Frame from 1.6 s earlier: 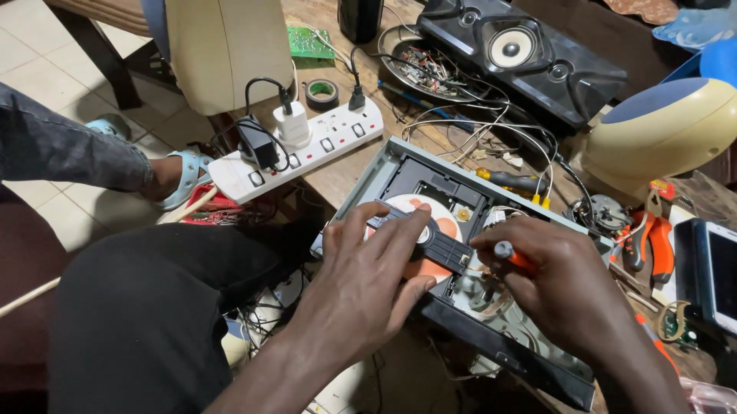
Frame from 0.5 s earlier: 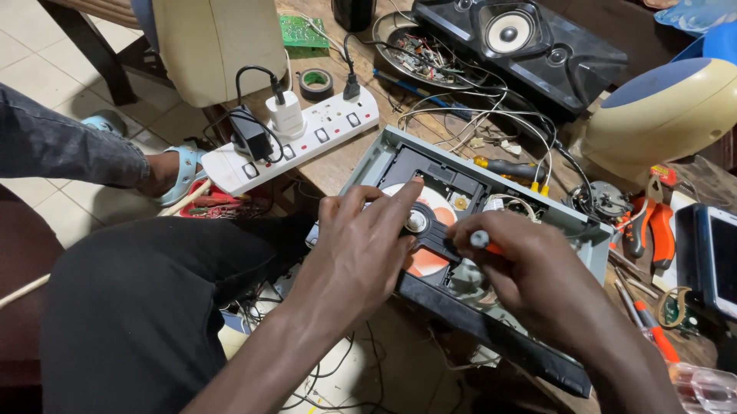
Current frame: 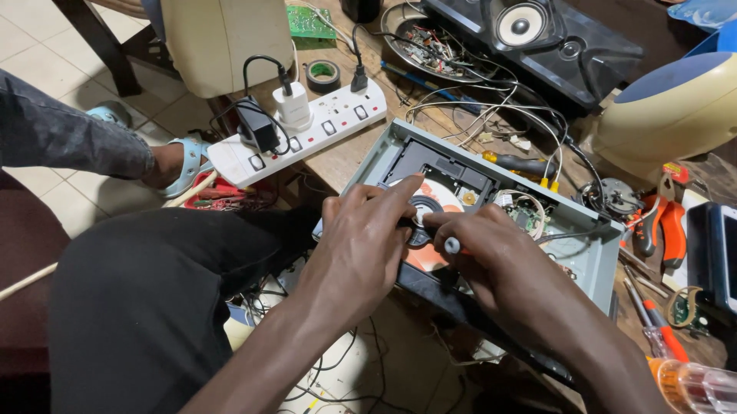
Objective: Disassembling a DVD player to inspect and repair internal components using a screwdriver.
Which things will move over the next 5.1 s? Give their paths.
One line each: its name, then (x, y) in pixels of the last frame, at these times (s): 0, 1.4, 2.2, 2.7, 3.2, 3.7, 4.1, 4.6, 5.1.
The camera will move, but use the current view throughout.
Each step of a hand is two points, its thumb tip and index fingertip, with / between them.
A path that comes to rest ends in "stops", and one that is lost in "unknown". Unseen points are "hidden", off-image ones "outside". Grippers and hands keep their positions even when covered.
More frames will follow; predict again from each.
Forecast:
orange-handled screwdriver with grey cap: (454, 246) (447, 212) (571, 274) (586, 285) (590, 286) (590, 289) (603, 290) (595, 286) (578, 286)
left hand: (399, 236)/(415, 178) (371, 221)/(382, 161) (371, 241)/(429, 174) (384, 241)/(443, 177) (385, 243)/(442, 184) (374, 242)/(437, 184) (343, 159)/(355, 85) (347, 132)/(364, 75) (341, 137)/(362, 80)
right hand: (465, 268)/(440, 243) (437, 239)/(441, 239) (531, 277)/(526, 259) (541, 280)/(536, 264) (545, 282)/(541, 264) (551, 288)/(538, 268) (566, 289)/(554, 269) (557, 285)/(547, 267) (540, 284)/(529, 271)

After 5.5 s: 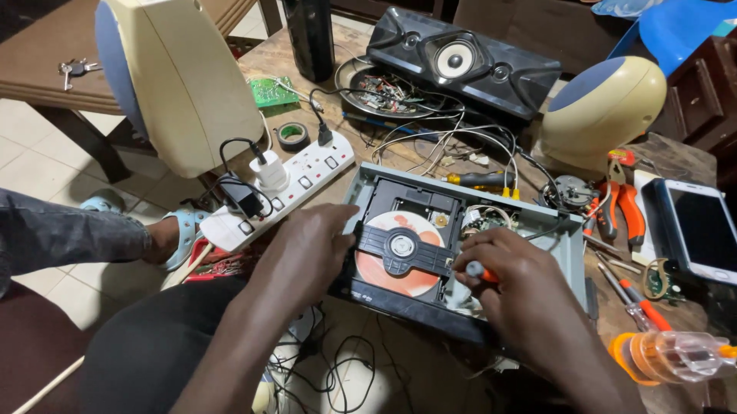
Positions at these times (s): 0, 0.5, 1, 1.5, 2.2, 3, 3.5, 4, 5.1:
orange-handled screwdriver with grey cap: (481, 273) (463, 275) (484, 269) (518, 262) (557, 251) (563, 252) (560, 248) (572, 249) (591, 261)
black disc clamp bracket with white hub: (402, 247) (398, 247) (403, 243) (417, 239) (432, 266) (431, 254) (433, 255) (433, 250) (442, 230)
left hand: (344, 244)/(352, 213) (336, 251)/(360, 226) (342, 249)/(368, 224) (386, 265)/(411, 240) (416, 253)/(417, 275) (424, 263)/(425, 248) (421, 256)/(425, 231) (418, 256)/(420, 227) (418, 249)/(418, 252)
right hand: (483, 290)/(459, 271) (460, 294)/(452, 278) (460, 285)/(460, 276) (476, 276)/(478, 271) (499, 243)/(496, 244) (505, 238)/(507, 238) (506, 238)/(503, 237) (511, 236)/(510, 232) (521, 247)/(521, 240)

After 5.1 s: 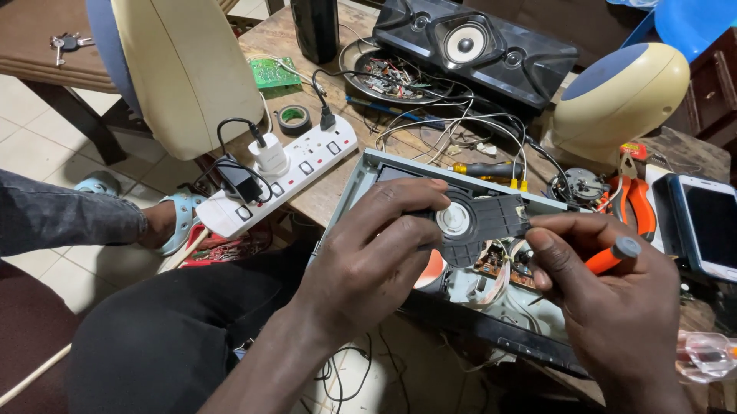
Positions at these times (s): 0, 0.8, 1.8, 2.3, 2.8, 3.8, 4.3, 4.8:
orange-handled screwdriver with grey cap: (611, 256) (603, 259) (552, 260) (550, 256) (546, 257) (492, 254) (480, 254) (479, 252)
black disc clamp bracket with white hub: (456, 220) (400, 202) (400, 212) (421, 237) (420, 234) (413, 237) (409, 239) (405, 234)
left hand: (430, 239)/(431, 242) (391, 214)/(382, 188) (390, 229)/(386, 198) (410, 254)/(412, 212) (409, 244)/(413, 220) (378, 246)/(401, 239) (387, 256)/(402, 242) (362, 247)/(395, 216)
right hand: (536, 240)/(536, 233) (532, 244)/(526, 242) (490, 257)/(489, 236) (490, 251)/(489, 223) (486, 258)/(480, 231) (464, 260)/(459, 235) (476, 275)/(447, 234) (464, 265)/(456, 234)

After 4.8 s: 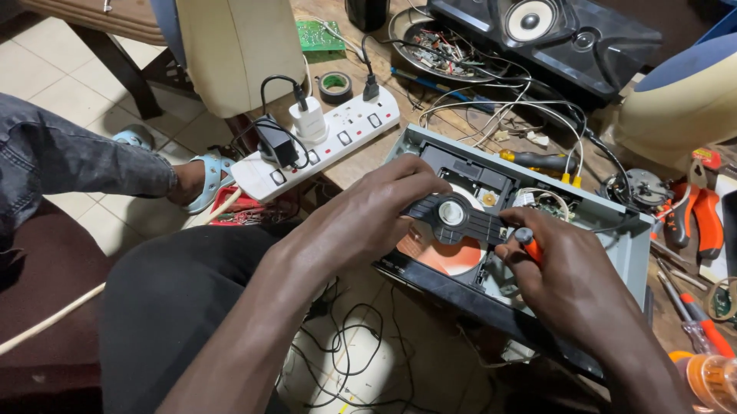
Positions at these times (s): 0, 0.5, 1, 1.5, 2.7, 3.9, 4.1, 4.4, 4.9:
orange-handled screwdriver with grey cap: (529, 244) (518, 247) (519, 249) (522, 250) (524, 248) (524, 249) (526, 247) (532, 246) (583, 252)
black disc clamp bracket with white hub: (450, 216) (447, 217) (444, 222) (444, 222) (445, 222) (441, 221) (442, 221) (448, 220) (476, 230)
left hand: (404, 225)/(444, 196) (398, 214)/(431, 199) (385, 205)/(422, 195) (374, 210)/(412, 187) (376, 209)/(413, 175) (376, 201)/(407, 188) (379, 205)/(410, 193) (446, 253)/(455, 198) (463, 258)/(501, 208)
right hand: (511, 256)/(503, 223) (517, 267)/(494, 227) (503, 263)/(494, 231) (501, 262)/(496, 231) (508, 263)/(497, 229) (502, 260)/(496, 227) (499, 258)/(493, 228) (505, 260)/(495, 229) (541, 261)/(530, 244)

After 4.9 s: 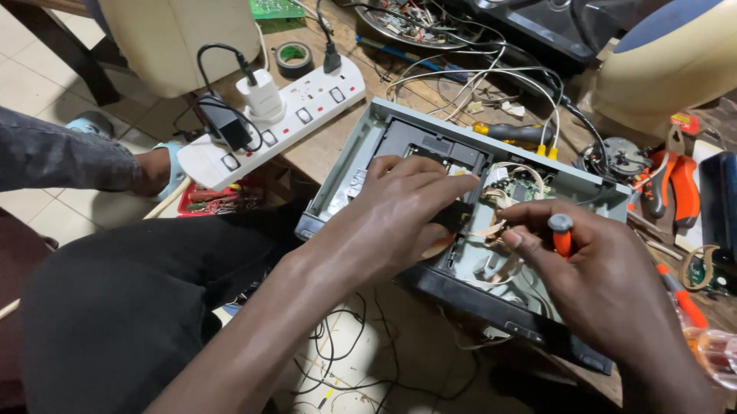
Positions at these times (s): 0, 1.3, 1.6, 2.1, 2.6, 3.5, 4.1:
orange-handled screwdriver with grey cap: (561, 232) (556, 244) (546, 244) (491, 250) (493, 246) (467, 250) (495, 244)
black disc clamp bracket with white hub: (447, 214) (450, 220) (421, 207) (409, 204) stops
left hand: (435, 245)/(472, 189) (438, 247)/(477, 200) (425, 226)/(450, 178) (341, 187)/(348, 178) (337, 184)/(353, 179) (351, 194)/(364, 178) (404, 224)/(405, 211)
right hand: (516, 244)/(506, 225) (508, 253)/(500, 237) (498, 248)/(492, 235) (499, 265)/(459, 222) (505, 265)/(460, 227) (481, 266)/(458, 226) (500, 262)/(463, 216)

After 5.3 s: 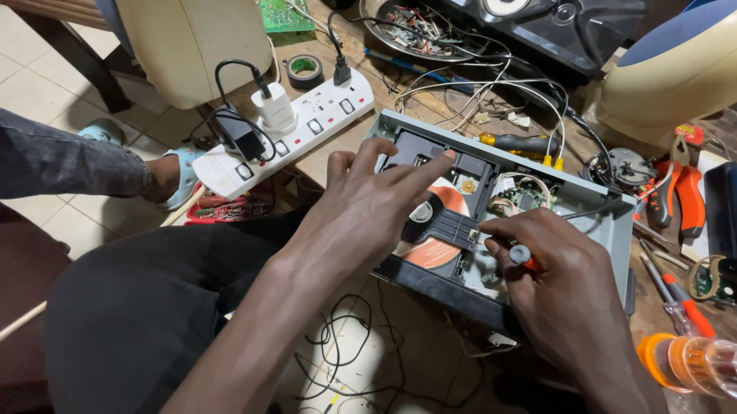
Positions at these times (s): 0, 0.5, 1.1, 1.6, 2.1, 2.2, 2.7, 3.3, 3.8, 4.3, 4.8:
orange-handled screwdriver with grey cap: (524, 258) (528, 260) (514, 257) (497, 257) (502, 256) (506, 258) (506, 256) (504, 256) (523, 254) (555, 244) (527, 249)
left hand: (422, 202)/(442, 153) (411, 209)/(442, 177) (413, 231)/(437, 189) (411, 214)/(442, 194) (412, 218)/(430, 196) (413, 222)/(429, 202) (362, 214)/(391, 178) (363, 213)/(392, 184) (371, 209)/(396, 194) (450, 265)/(449, 263) (451, 267)/(453, 260)
right hand: (496, 255)/(484, 231) (503, 256)/(490, 232) (492, 257)/(476, 228) (498, 280)/(465, 234) (485, 266)/(469, 239) (484, 261)/(473, 242) (470, 264)/(474, 257) (469, 262)/(475, 257) (482, 259)/(482, 257) (501, 241)/(502, 227) (491, 251)/(480, 232)

